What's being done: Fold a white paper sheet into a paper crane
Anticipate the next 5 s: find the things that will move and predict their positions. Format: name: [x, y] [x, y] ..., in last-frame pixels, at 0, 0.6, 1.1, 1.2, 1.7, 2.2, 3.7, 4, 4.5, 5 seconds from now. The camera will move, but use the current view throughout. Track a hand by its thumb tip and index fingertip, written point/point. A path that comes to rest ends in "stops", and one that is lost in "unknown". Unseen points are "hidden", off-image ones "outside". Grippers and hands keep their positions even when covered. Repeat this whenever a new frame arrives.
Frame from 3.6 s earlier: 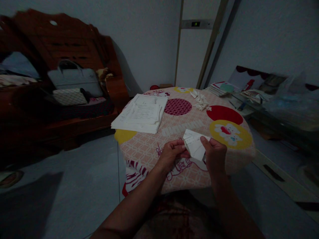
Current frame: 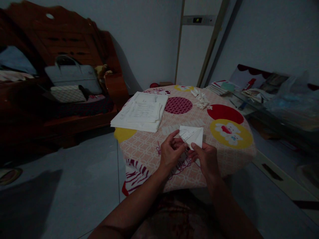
folded white origami paper: [192, 137] [192, 136] [191, 136] [191, 135] [193, 135] [194, 135] [189, 142] [190, 140] [189, 137] [183, 148]
left hand: [187, 144]/[179, 131] [188, 145]/[183, 137] [186, 144]/[183, 136] [187, 145]/[183, 136] [182, 140]/[180, 136] [181, 142]/[180, 137] [181, 137]/[180, 135] [183, 138]/[181, 135] [186, 135]/[187, 133] [177, 157]/[179, 156]
right hand: [191, 144]/[190, 147] [192, 144]/[191, 146] [192, 143]/[189, 145] [192, 143]/[190, 145] [191, 142]/[190, 145] [192, 144]/[190, 145] [197, 146]/[191, 143] [195, 146]/[192, 146] [196, 137]/[190, 135] [191, 156]/[187, 156]

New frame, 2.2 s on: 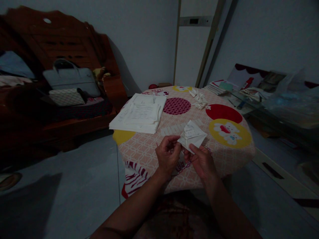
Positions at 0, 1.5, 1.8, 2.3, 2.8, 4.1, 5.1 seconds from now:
folded white origami paper: [192, 135] [188, 143] [189, 141] [188, 138] [182, 148] [182, 146] [181, 146]
left hand: [179, 143]/[178, 138] [179, 138]/[178, 136] [181, 139]/[179, 136] [184, 136]/[185, 134] [176, 158]/[178, 157] [178, 153]/[176, 154] [177, 154]/[176, 155]
right hand: [190, 145]/[188, 146] [196, 147]/[189, 144] [193, 146]/[190, 147] [194, 138]/[189, 135] [190, 156]/[186, 157] [187, 152]/[188, 153] [187, 151]/[187, 153]

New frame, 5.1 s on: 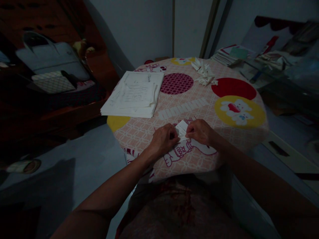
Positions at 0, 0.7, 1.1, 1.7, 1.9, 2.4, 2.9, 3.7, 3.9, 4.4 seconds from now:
folded white origami paper: [182, 129] [182, 126] [185, 129] [184, 129] [184, 129] [183, 128] [185, 130] [183, 131] [185, 132] [193, 130]
left hand: [177, 138]/[176, 140] [180, 139]/[184, 137] [184, 141]/[186, 142] [181, 141]/[186, 141] [182, 142]/[186, 141] [182, 143]/[187, 139] [180, 145]/[185, 143] [173, 146]/[181, 147] [178, 146]/[183, 142] [188, 152]/[190, 139]
right hand: [188, 135]/[188, 137] [188, 135]/[187, 136] [198, 132]/[197, 135] [198, 134]/[196, 137] [198, 135]/[196, 137] [191, 137]/[194, 135] [202, 134]/[200, 134] [185, 128]/[186, 123] [181, 124]/[180, 123] [199, 136]/[201, 134]

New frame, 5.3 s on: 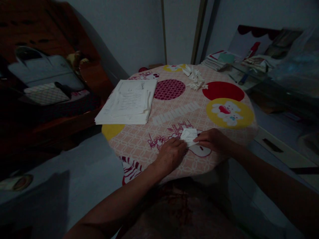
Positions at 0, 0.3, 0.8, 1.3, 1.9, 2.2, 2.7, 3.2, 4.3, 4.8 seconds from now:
folded white origami paper: [189, 136] [189, 136] [188, 136] [188, 136] [188, 136] [189, 136] [188, 134] [190, 135] [187, 139] [166, 144]
left hand: [186, 149]/[186, 149] [183, 144]/[184, 142] [183, 143]/[186, 139] [183, 144]/[186, 139] [183, 143]/[186, 139] [183, 144]/[186, 139] [187, 148]/[191, 144] [187, 148]/[191, 144] [189, 134]/[191, 131] [159, 146]/[155, 132]
right hand: [199, 143]/[194, 144] [195, 138]/[199, 141] [193, 138]/[197, 141] [194, 138]/[198, 141] [193, 138]/[198, 140] [194, 138]/[198, 141] [193, 141]/[197, 140] [201, 137]/[200, 137] [193, 140]/[196, 137] [175, 146]/[174, 149]

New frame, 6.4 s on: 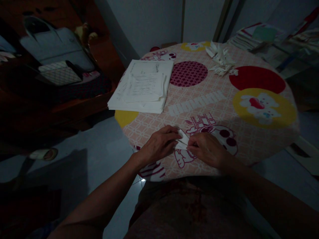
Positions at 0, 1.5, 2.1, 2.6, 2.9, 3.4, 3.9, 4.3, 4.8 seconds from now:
left hand: [177, 142]/[184, 138] [177, 139]/[181, 140] [177, 149]/[187, 147] [177, 150]/[189, 148] [177, 150]/[189, 148] [169, 151]/[182, 150] [163, 151]/[178, 150] [162, 146]/[169, 143] [178, 144]/[174, 130]
right hand: [189, 148]/[191, 150] [191, 145]/[191, 149] [192, 146]/[193, 146] [193, 147]/[193, 149] [202, 149]/[203, 151] [187, 147]/[184, 148] [184, 147]/[185, 149] [188, 138]/[192, 141] [184, 140]/[189, 145]

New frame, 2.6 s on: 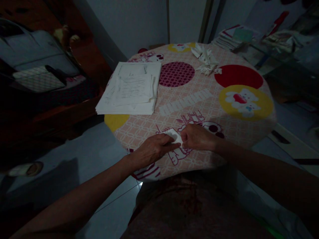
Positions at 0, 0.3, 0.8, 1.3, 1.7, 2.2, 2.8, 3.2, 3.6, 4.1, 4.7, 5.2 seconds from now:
folded white origami paper: [174, 136] [178, 138] [171, 137] [170, 138] [173, 140] [173, 139] [175, 122] [179, 126] stops
left hand: [170, 148]/[181, 145] [170, 149]/[181, 146] [162, 150]/[175, 148] [157, 151]/[170, 149] [155, 146]/[161, 142] [170, 143]/[165, 129] [179, 130]/[168, 112] [176, 132]/[170, 112] [174, 132]/[169, 111] [175, 132]/[177, 120] [175, 132]/[174, 115] [175, 131]/[167, 111]
right hand: [185, 144]/[185, 146] [194, 145]/[194, 147] [179, 145]/[176, 146] [177, 145]/[178, 147] [179, 136]/[184, 139] [175, 138]/[181, 142] [181, 131]/[186, 138] [194, 129]/[187, 121] [197, 134]/[191, 129] [192, 128]/[191, 125] [191, 131]/[191, 125] [194, 136]/[191, 128]

